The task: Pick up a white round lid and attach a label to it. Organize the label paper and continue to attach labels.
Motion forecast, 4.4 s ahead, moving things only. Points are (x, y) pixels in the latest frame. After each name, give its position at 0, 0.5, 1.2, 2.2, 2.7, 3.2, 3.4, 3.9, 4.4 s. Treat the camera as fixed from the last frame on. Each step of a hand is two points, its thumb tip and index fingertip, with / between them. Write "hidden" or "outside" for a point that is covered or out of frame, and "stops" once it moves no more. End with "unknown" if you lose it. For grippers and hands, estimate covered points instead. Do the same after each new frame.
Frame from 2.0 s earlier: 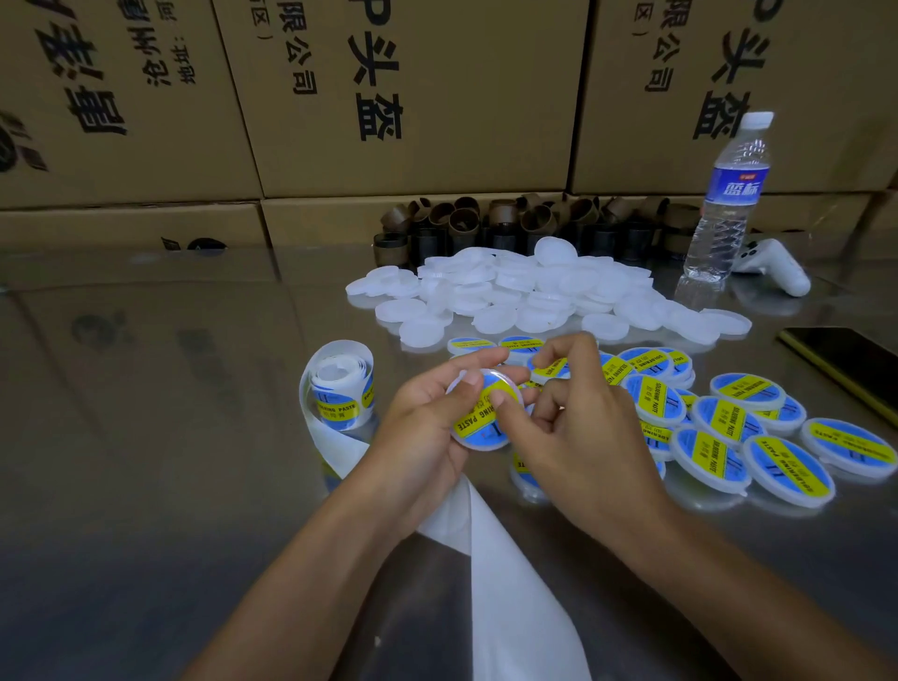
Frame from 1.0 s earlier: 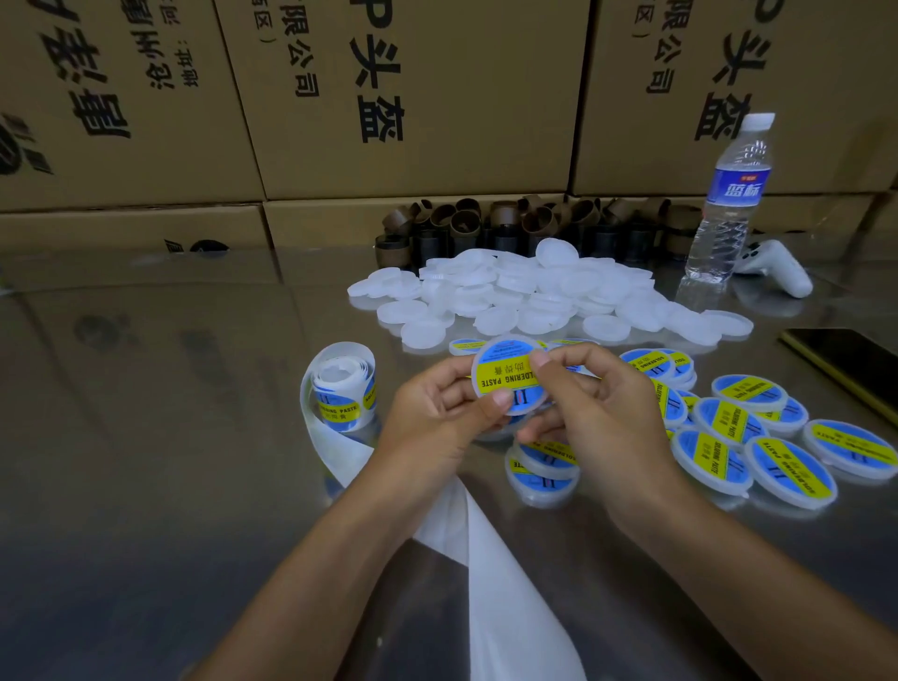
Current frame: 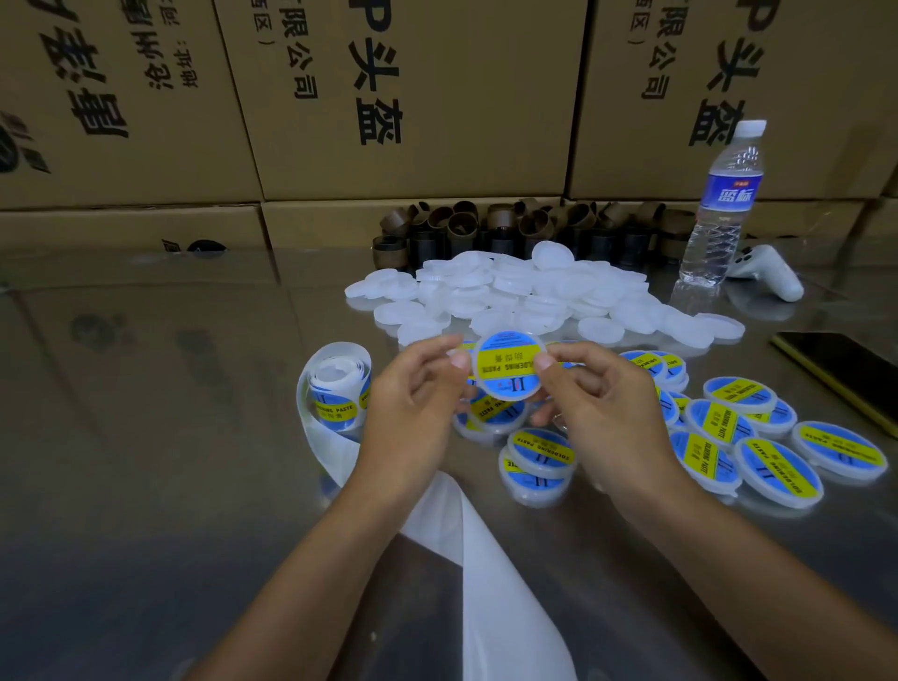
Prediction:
round lid with blue and yellow label: (509, 365) (557, 381) hidden hidden hidden hidden hidden hidden (573, 403)
roll of label paper strip: (337, 435) (341, 433) (429, 403) (572, 374) (496, 374) (496, 402) (478, 400) (473, 418) (457, 428)
blue and yellow round sticker: hidden hidden hidden (566, 404) (496, 396) (500, 455) (482, 457) (492, 479) (538, 525)
blue and yellow round sticker: hidden hidden hidden (587, 335) (516, 341) (512, 382) (495, 384) (519, 422) hidden
left hand: (460, 351)/(467, 338) (296, 411)/(262, 399) (416, 387)/(445, 355) (490, 420)/(490, 450) (464, 380)/(483, 375) (451, 367)/(468, 355) (443, 364)/(461, 349) (455, 367)/(462, 367) (424, 345)/(435, 352)
right hand: (534, 355)/(531, 358) (585, 367)/(588, 360) (479, 425)/(492, 339) (592, 313)/(534, 332) (526, 353)/(462, 374) (487, 433)/(453, 377) (554, 402)/(505, 324) (523, 363)/(488, 374) (456, 441)/(503, 439)

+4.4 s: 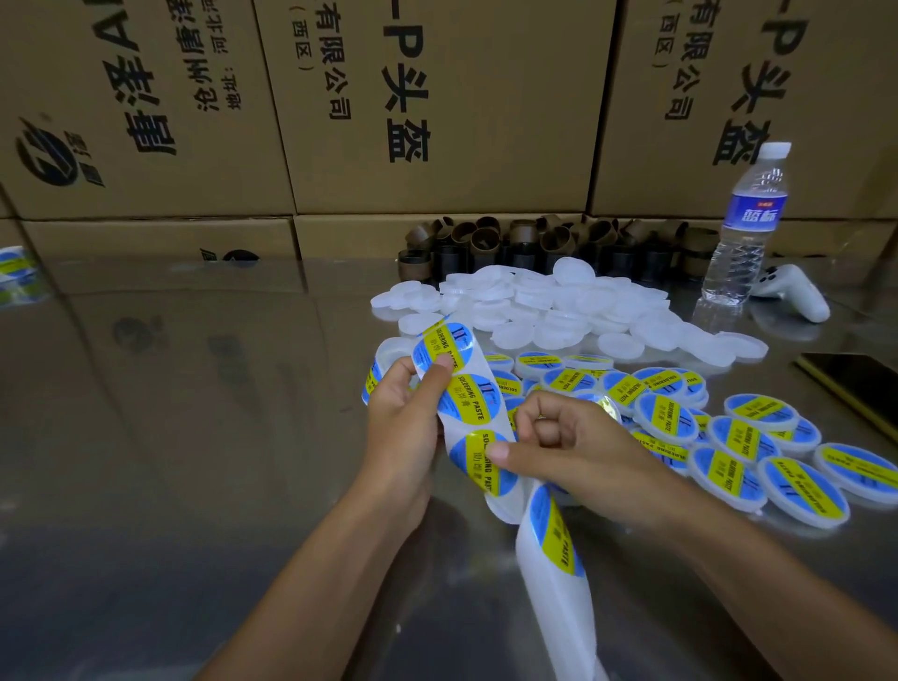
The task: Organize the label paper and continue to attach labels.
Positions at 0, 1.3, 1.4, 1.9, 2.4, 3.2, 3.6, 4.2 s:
blue and yellow round sticker: (556, 531) (498, 465) (488, 460) hidden hidden hidden hidden hidden
left hand: (450, 356)/(460, 362) (487, 367)/(492, 350) (479, 364)/(482, 347) unknown
right hand: (480, 447)/(524, 447) (499, 399)/(466, 424) (498, 405)/(456, 434) unknown

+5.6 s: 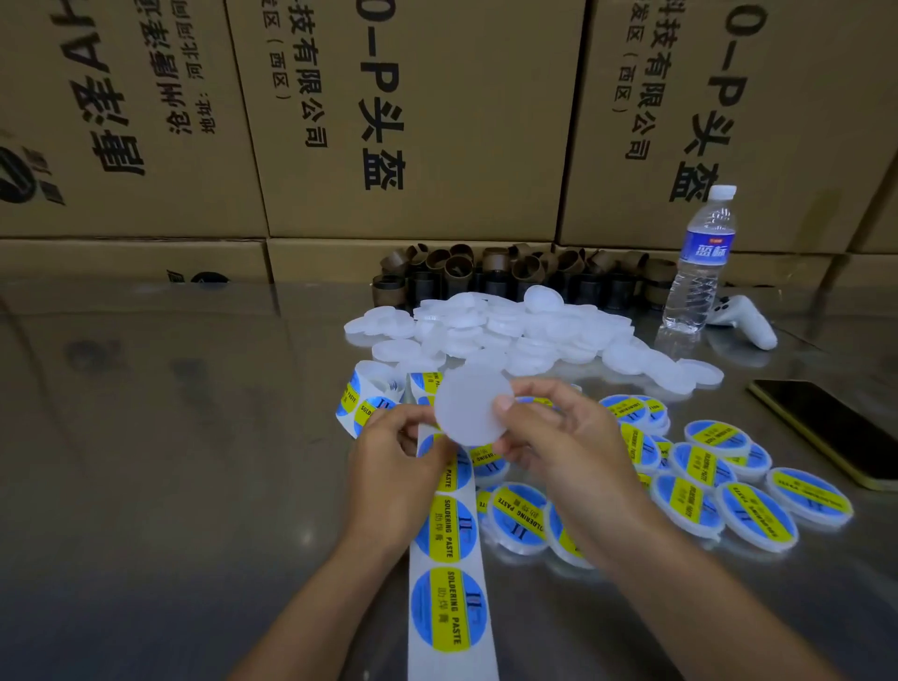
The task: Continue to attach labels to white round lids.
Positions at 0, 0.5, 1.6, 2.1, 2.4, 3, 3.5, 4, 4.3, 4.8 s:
roll of label paper strip: (446, 494) (454, 493) (491, 500) (502, 477) (515, 463) (522, 454) (487, 430) stops
white round lid: (473, 404) (454, 418) (461, 427) (425, 427) (450, 483) (457, 487) (428, 462) (433, 465) (430, 465) (436, 471)
blue and yellow round sticker: (449, 608) (457, 589) (483, 579) (498, 513) (506, 493) (513, 483) (480, 450) (484, 449) (484, 451) (488, 460)
blue and yellow round sticker: (446, 529) (455, 518) (491, 501) (503, 446) (515, 427) (523, 420) (486, 396) hidden hidden hidden
left hand: (450, 432)/(450, 417) (429, 415)/(444, 397) (476, 409)/(466, 401) (428, 408)/(441, 387) (464, 448)/(498, 458) (493, 440)/(507, 454) (462, 416)/(480, 425) (468, 415)/(490, 424) (465, 416)/(486, 425) (467, 423)/(488, 435)
right hand: (492, 400)/(494, 395) (477, 417)/(470, 424) (487, 422)/(473, 419) (496, 420)/(534, 363) (507, 400)/(537, 390) (519, 396)/(538, 394) (463, 452)/(470, 412) (464, 451)/(471, 418) (463, 451)/(464, 412) (461, 455)/(469, 426)

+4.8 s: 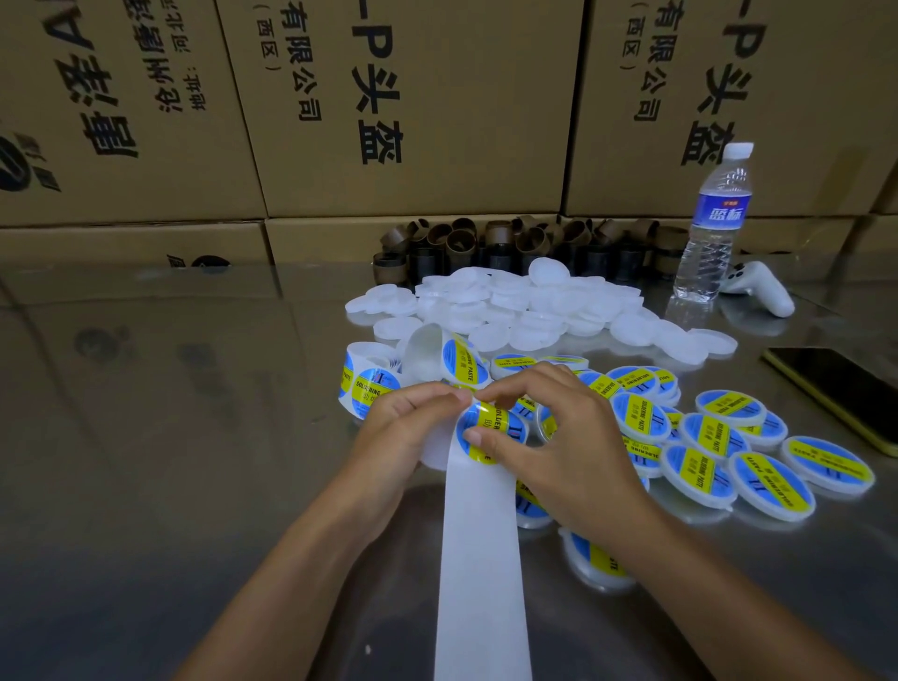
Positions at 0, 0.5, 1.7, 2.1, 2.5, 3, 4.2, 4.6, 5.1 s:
roll of label paper strip: (474, 400) (470, 401) (447, 512) stops
white round lid: (438, 447) (433, 450) (433, 392) (451, 411) (453, 417) (467, 413) (476, 418) stops
blue and yellow round sticker: (490, 433) (475, 443) (497, 305) (488, 360) (472, 396) (474, 409) (476, 416) stops
blue and yellow round sticker: hidden (472, 382) (442, 591) stops
left hand: (468, 396)/(489, 407) (454, 393)/(461, 420) (439, 376)/(443, 352) (451, 391)/(455, 379) (466, 398)/(477, 376) (449, 371)/(489, 369) (479, 425)/(506, 372) (482, 406)/(506, 371) (477, 392)/(503, 373)
right hand: (461, 429)/(469, 399) (469, 427)/(481, 426) (499, 402)/(488, 321) (511, 370)/(501, 366) (494, 395)/(491, 392) (475, 403)/(484, 396) (482, 403)/(498, 405) (496, 384)/(503, 408) (507, 378)/(536, 405)

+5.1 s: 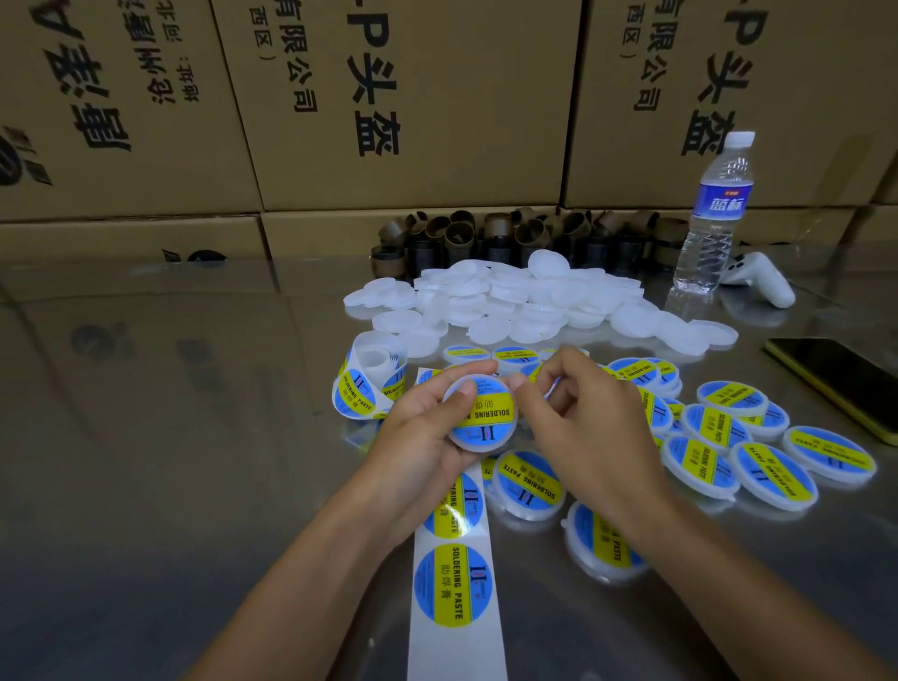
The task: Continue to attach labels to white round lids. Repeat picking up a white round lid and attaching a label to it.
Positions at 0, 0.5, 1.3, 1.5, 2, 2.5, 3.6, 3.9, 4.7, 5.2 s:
roll of label paper strip: (453, 508) (453, 508) (453, 508) (453, 508) (453, 508) (453, 508) (453, 508) (453, 508) (434, 496) (489, 430)
white round lid: (480, 413) (477, 407) (488, 387) (517, 376) (545, 416) hidden hidden hidden (548, 421) hidden
white round lid: (418, 341) (418, 341) (418, 341) (418, 341) (418, 341) (414, 339) (444, 413) (445, 411) (426, 398) (423, 395)
blue and yellow round sticker: (480, 413) (477, 407) (488, 387) (517, 376) (545, 415) hidden hidden hidden (548, 419) hidden
blue and yellow round sticker: (453, 586) (453, 586) (453, 586) (453, 586) (453, 586) (453, 586) (453, 586) (453, 586) (444, 590) (490, 502)
left hand: (478, 384)/(504, 365) (471, 373)/(498, 357) (504, 408)/(502, 380) (484, 395)/(489, 390) (431, 380)/(450, 391) (431, 369)/(433, 402) (421, 350)/(449, 386) (481, 372)/(477, 382) (432, 359)/(440, 365) (439, 360)/(441, 363)
right hand: (509, 370)/(538, 397) (478, 395)/(492, 401) (507, 371)/(508, 379) (540, 356)/(542, 365) (563, 388)/(566, 384) (421, 348)/(415, 328) (470, 383)/(460, 395) (471, 376)/(463, 384) (406, 506)/(433, 421) (492, 389)/(522, 357)

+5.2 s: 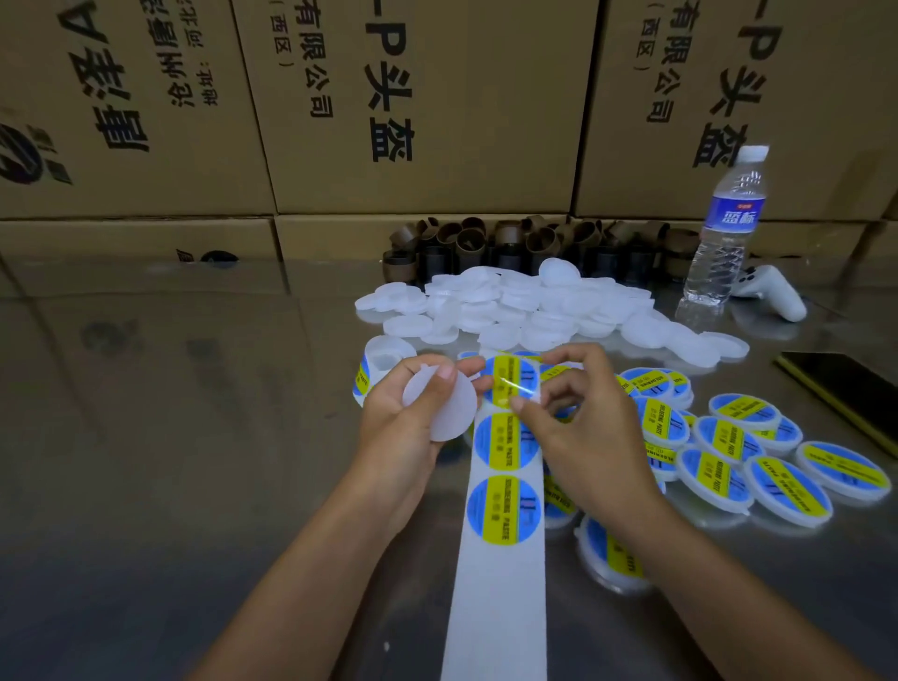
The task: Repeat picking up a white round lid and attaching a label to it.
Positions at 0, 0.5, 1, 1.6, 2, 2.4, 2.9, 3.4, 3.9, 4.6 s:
roll of label paper strip: (507, 438) (534, 429) (494, 403) (489, 400) (473, 400) (473, 404) (474, 404) (471, 408) (478, 477) (478, 477)
white round lid: (441, 402) (460, 432) (443, 435) (448, 436) (421, 406) (415, 404) (416, 404) (383, 382) (454, 426) (463, 424)
blue and yellow round sticker: (504, 510) (533, 479) (494, 427) (498, 421) (476, 437) (505, 303) (508, 313) (510, 325) (513, 306) (466, 418)
left hand: (455, 366)/(457, 370) (525, 401)/(500, 405) (482, 376)/(492, 399) (474, 371)/(486, 396) (463, 374)/(463, 382) (456, 371)/(457, 381) (456, 371)/(456, 379) (412, 339)/(409, 352) (424, 352)/(475, 381) (429, 354)/(482, 384)
right hand: (507, 396)/(538, 365) (550, 355)/(570, 363) (492, 390)/(499, 372) (486, 410)/(490, 384) (480, 409)/(489, 427) (526, 361)/(499, 334) (503, 387)/(500, 328) (485, 403)/(497, 342) (524, 356)/(508, 327) (469, 414)/(482, 401)

